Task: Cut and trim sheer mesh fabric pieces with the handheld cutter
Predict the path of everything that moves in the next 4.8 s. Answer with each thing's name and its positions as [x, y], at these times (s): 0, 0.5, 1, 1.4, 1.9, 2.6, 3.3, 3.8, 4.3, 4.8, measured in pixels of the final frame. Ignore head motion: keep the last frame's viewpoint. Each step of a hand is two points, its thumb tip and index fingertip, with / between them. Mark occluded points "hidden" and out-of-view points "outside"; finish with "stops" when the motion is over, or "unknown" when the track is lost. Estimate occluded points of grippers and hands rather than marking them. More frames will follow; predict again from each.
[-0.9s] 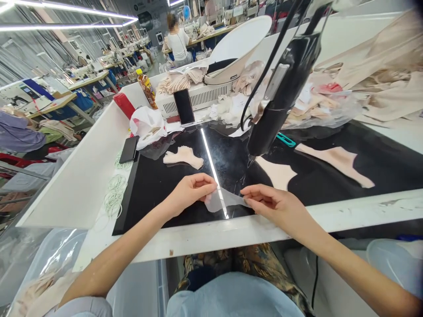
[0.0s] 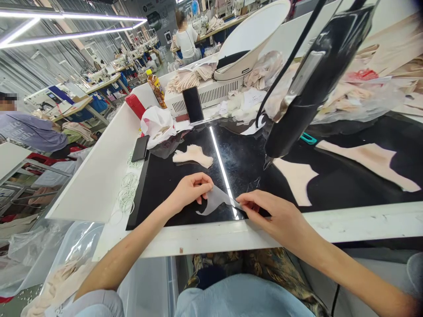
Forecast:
sheer mesh piece: [217, 199] [216, 201] [231, 208] [222, 207] [224, 193] [224, 187] stops
left hand: [216, 186]/[212, 188] [214, 186]/[209, 188] [225, 195]/[222, 198] [218, 192]/[217, 196] [217, 195]/[223, 194] [211, 195]/[215, 190] stops
right hand: [245, 206]/[237, 206] [243, 204]/[240, 202] [246, 207]/[237, 204] [235, 201]/[232, 200] [237, 194]/[235, 195] [356, 160]/[349, 158] [342, 161]/[351, 151] [345, 160]/[353, 151] unknown

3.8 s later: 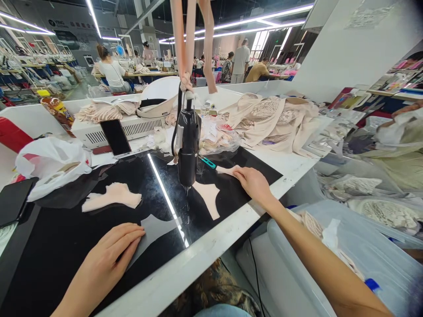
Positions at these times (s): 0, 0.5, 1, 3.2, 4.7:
sheer mesh piece: hidden hidden [231, 172] [241, 185] [274, 243]
left hand: [139, 245]/[145, 234] [139, 244]/[145, 234] [139, 245]/[145, 234] [139, 244]/[145, 234] [223, 189]/[234, 186]

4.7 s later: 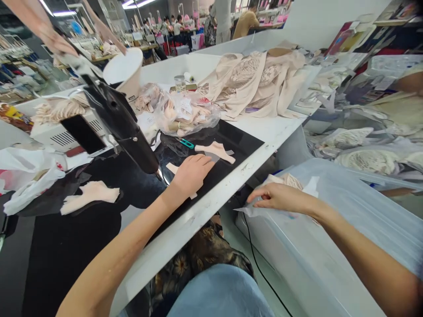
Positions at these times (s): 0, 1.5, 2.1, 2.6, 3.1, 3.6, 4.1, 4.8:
sheer mesh piece: [254, 210] [185, 231] [155, 224] [147, 221] [139, 218] [142, 223] [140, 240] [139, 228]
left hand: [202, 169]/[214, 165] [170, 236]/[168, 237] [131, 222]/[126, 237] [121, 222]/[122, 228] [117, 223]/[117, 226] [114, 231]/[113, 233] [134, 238]/[136, 240] [137, 235]/[144, 235]
right hand: [255, 204]/[249, 204] [195, 222]/[201, 219] [172, 212]/[188, 217] [167, 209]/[177, 210] [161, 203]/[171, 202] [172, 214]/[179, 211] [151, 262]/[149, 229] [144, 226]/[148, 224]

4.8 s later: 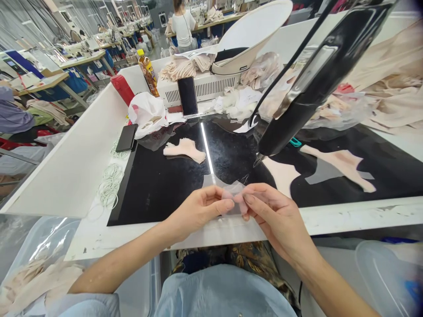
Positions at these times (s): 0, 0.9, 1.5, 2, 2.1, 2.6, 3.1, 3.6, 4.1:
sheer mesh piece: [234, 195] [219, 192] [211, 186] [213, 187] [213, 188] [213, 187] [214, 187] [216, 185] [216, 185]
left hand: [235, 200]/[232, 203] [217, 187]/[217, 190] [205, 186]/[202, 187] [207, 187]/[203, 193] [208, 187]/[203, 194] [208, 188]/[203, 195] [208, 189]/[202, 194] [218, 192]/[216, 187] [219, 194]/[216, 188]
right hand: [244, 196]/[241, 196] [225, 188]/[226, 191] [222, 183]/[215, 180] stops

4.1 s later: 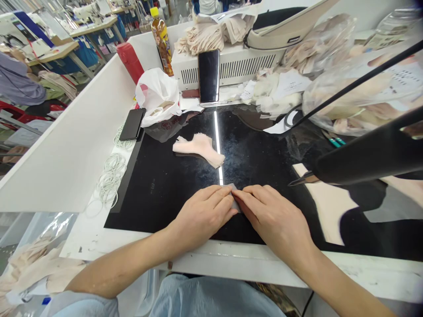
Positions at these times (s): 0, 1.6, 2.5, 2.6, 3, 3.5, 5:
black handheld cutter: [373, 151] hidden [372, 126] [372, 126] [370, 126] [358, 128] outside
sheer mesh piece: [233, 196] [246, 214] stops
sheer mesh piece: [234, 197] [247, 215] stops
left hand: [237, 212]/[233, 200] [249, 235]/[238, 212] [248, 232]/[237, 212] [247, 232]/[237, 212] [247, 232]/[238, 212] [246, 232]/[238, 212] [240, 228]/[239, 217]

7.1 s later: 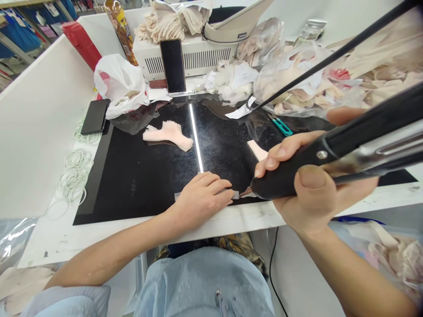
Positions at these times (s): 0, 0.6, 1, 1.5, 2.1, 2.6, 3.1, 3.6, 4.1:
black handheld cutter: [347, 148] [335, 135] [226, 141] [200, 140] [200, 143] [204, 144] [199, 144] [197, 154] [199, 153]
left hand: [232, 200]/[233, 194] [207, 203]/[208, 186] [181, 205]/[180, 195] [181, 204]/[180, 201] [182, 205]/[185, 201] [178, 210]/[182, 204] [177, 214]/[183, 207] [176, 213]/[181, 204] [178, 218]/[183, 207]
right hand: [283, 171]/[318, 142] [278, 159]/[321, 138] [189, 167]/[214, 136] [169, 166]/[189, 132] [160, 178]/[191, 142] [166, 174]/[196, 147] [161, 177]/[191, 140] [170, 189]/[190, 139] [173, 183]/[192, 138]

